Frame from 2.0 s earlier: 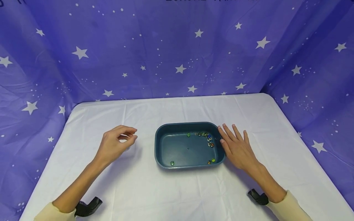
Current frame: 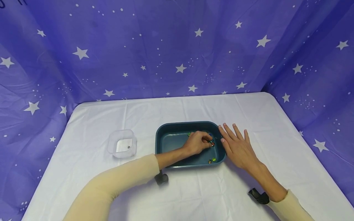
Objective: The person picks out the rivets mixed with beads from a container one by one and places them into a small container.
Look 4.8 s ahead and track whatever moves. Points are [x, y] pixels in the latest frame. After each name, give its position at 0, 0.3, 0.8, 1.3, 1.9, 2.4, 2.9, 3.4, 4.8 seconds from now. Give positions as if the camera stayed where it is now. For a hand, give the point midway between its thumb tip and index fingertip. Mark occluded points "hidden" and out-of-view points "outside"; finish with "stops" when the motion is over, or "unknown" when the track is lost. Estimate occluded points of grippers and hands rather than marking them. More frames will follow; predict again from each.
small silver rivet: hidden hidden hidden [210, 142] [211, 138] [210, 133] [192, 130] [163, 130] [116, 135]
left hand: [212, 143] [211, 143] [211, 143] [210, 143] [211, 138] [210, 134] [192, 132] [162, 131] [114, 136]

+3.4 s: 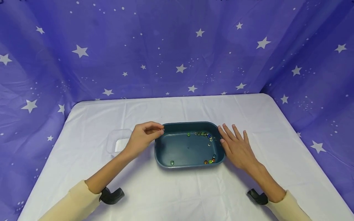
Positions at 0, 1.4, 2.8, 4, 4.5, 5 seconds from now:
small silver rivet: [163, 130] [115, 135] [125, 142] hidden hidden hidden
left hand: [162, 131] [114, 136] [175, 133] [210, 143] stops

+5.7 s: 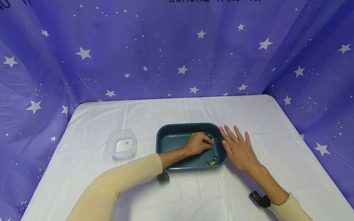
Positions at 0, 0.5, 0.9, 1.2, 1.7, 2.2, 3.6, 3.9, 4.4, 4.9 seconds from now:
small silver rivet: [212, 145] [213, 143] [212, 138] [206, 135] [182, 129] [138, 130] [127, 146] [127, 146] hidden hidden
left hand: [212, 146] [214, 144] [212, 139] [206, 136] [182, 130] [138, 131] [116, 138] [120, 134] [166, 132] [197, 137]

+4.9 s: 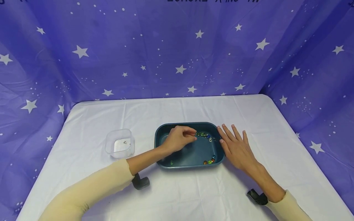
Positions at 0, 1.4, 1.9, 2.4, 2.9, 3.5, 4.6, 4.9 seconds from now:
small silver rivet: hidden [197, 136] [198, 137] [200, 136] [199, 132] [194, 130] [130, 128] [115, 133]
left hand: [196, 136] [198, 135] [198, 138] [200, 137] [198, 133] [195, 132] [129, 129] [114, 134]

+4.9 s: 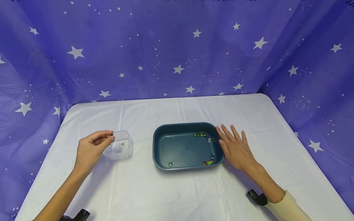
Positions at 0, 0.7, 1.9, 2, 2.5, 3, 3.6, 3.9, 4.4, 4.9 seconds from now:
left hand: [111, 136] [109, 139] [125, 134] [134, 132] [186, 136] [202, 134] [204, 138] stops

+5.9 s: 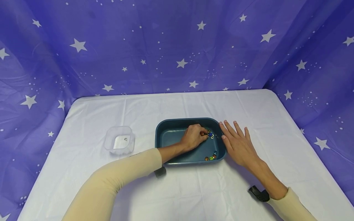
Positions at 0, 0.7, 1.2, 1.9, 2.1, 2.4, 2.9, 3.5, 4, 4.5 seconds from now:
small silver rivet: [212, 137] [210, 136] [210, 131] [201, 124] [193, 123] [176, 119] [138, 124] [115, 132] [127, 145] hidden
left hand: [208, 136] [209, 136] [209, 131] [201, 125] [193, 124] [176, 120] [137, 125] [114, 132] [115, 132] [160, 129]

